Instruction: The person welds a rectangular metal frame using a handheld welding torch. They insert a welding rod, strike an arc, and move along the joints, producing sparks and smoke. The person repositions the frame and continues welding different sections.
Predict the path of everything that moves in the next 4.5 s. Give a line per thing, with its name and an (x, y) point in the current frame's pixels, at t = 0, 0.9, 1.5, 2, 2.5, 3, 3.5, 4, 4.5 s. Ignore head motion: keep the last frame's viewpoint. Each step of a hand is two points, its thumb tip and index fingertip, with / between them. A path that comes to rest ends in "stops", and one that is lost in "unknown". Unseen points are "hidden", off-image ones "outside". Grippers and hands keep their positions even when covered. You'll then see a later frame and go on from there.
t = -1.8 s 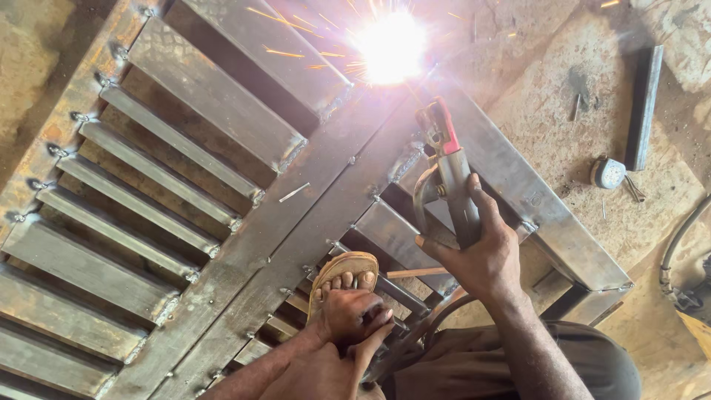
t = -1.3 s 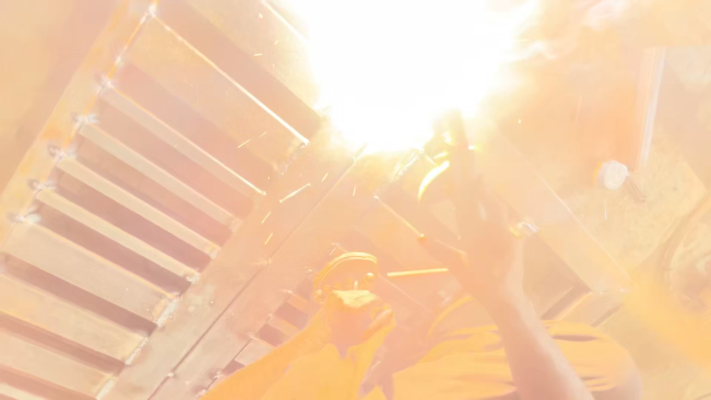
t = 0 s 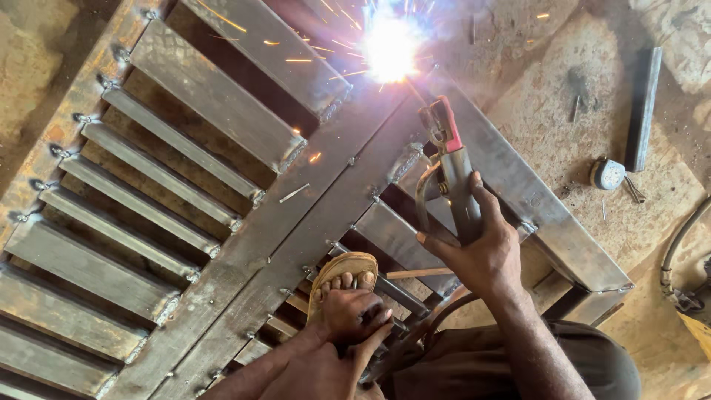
black and red welding electrode holder: (455, 170) (512, 194) (657, 257) outside outside (692, 292) (637, 281) (609, 256) (516, 204)
thin rusty metal strip: (417, 273) (426, 276) (445, 268) (410, 178) (430, 94) (417, 134) (405, 141) (424, 110) (398, 302)
left hand: (388, 314)/(373, 310) (404, 327)/(396, 315) (417, 289)/(414, 276) (379, 214)/(380, 195) (395, 146)/(407, 114) (392, 171)/(398, 139) (388, 172)/(390, 135) (405, 159)/(406, 124) (380, 306)/(375, 298)
right hand: (423, 239)/(477, 175) (471, 260)/(543, 213) (614, 309)/(684, 276) (659, 332)/(710, 302) (652, 344)/(701, 317) (637, 348)/(695, 315) (588, 331)/(654, 289) (556, 315)/(624, 271) (473, 272)/(542, 222)

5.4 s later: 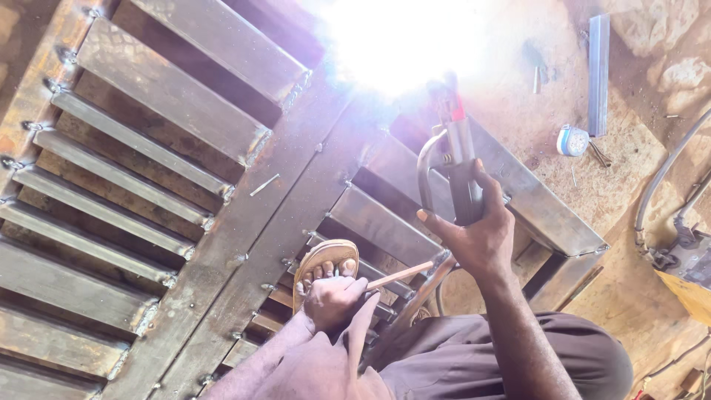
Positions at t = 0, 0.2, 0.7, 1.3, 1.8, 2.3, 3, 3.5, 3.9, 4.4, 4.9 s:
black and red welding electrode holder: (460, 153) (461, 152) (463, 152) (463, 152) (464, 152) (465, 152) (478, 149) (467, 153) stops
left hand: (366, 293)/(360, 287) (363, 292)/(363, 283) (364, 293)/(363, 281) (360, 297)/(362, 284) (366, 294)/(360, 284) (365, 291)/(359, 280) (351, 296)/(355, 276) stops
right hand: (424, 217)/(482, 162) (425, 218)/(482, 166) (428, 216)/(480, 164) (430, 219)/(483, 164) (431, 220)/(482, 163) (431, 220)/(484, 163) (448, 218)/(500, 164) (440, 219)/(488, 167) stops

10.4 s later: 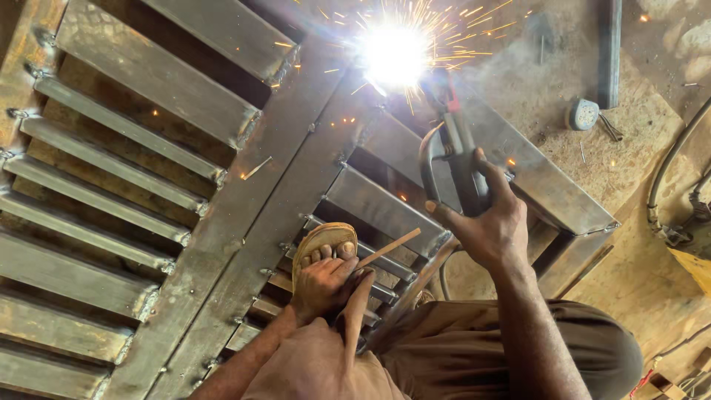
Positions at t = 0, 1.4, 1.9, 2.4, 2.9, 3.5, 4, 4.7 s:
black and red welding electrode holder: (460, 139) (461, 142) (464, 139) (459, 139) (459, 146) (462, 154) (457, 155) (456, 156)
right hand: (432, 208)/(479, 154) (433, 211)/(481, 160) (440, 209)/(486, 157) (431, 207)/(478, 158) (430, 209)/(476, 158) (437, 220)/(485, 166) (432, 222)/(474, 174) (428, 223)/(473, 173)

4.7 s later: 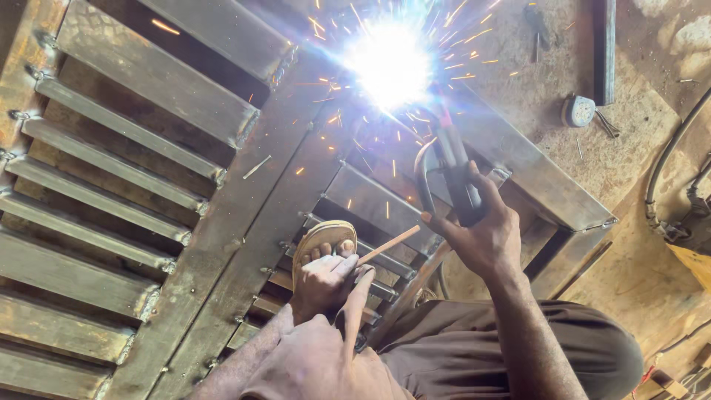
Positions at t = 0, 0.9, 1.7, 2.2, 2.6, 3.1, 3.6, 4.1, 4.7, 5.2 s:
black and red welding electrode holder: (453, 153) (459, 149) (450, 142) (450, 140) (453, 151) (449, 138) (451, 140) (455, 147) (449, 147) (448, 148)
right hand: (427, 220)/(470, 170) (429, 212)/(474, 159) (427, 210)/(471, 157) (424, 206)/(462, 159) (427, 202)/(478, 149) (427, 204)/(470, 154) (424, 205)/(472, 156) (433, 214)/(477, 163) (426, 212)/(468, 164) (424, 213)/(467, 164)

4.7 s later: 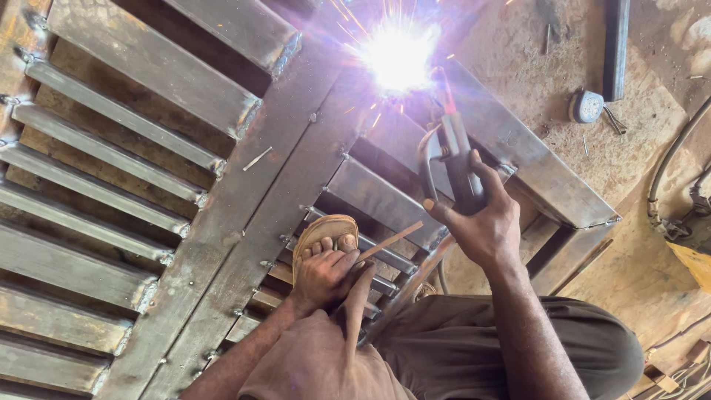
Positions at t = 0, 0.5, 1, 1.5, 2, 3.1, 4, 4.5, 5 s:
black and red welding electrode holder: (455, 141) (455, 142) (453, 143) (456, 132) (451, 133) (451, 136) (449, 138) (504, 142) outside
thin rusty metal strip: (390, 241) (390, 240) (390, 241) (390, 241) (390, 240) (390, 241) (389, 242) (383, 251) (366, 264)
left hand: (359, 268)/(357, 252) (361, 268)/(356, 252) (361, 267)/(356, 253) (353, 270)/(355, 252) (361, 267)/(356, 256) (357, 267)/(355, 251) (362, 267)/(357, 252) (359, 281)/(354, 264) (338, 294)/(339, 280)
right hand: (431, 208)/(474, 159) (428, 209)/(473, 159) (429, 210)/(472, 158) (430, 200)/(477, 149) (424, 198)/(473, 145) (426, 203)/(473, 153) (423, 205)/(466, 155) (471, 213)/(522, 150) outside

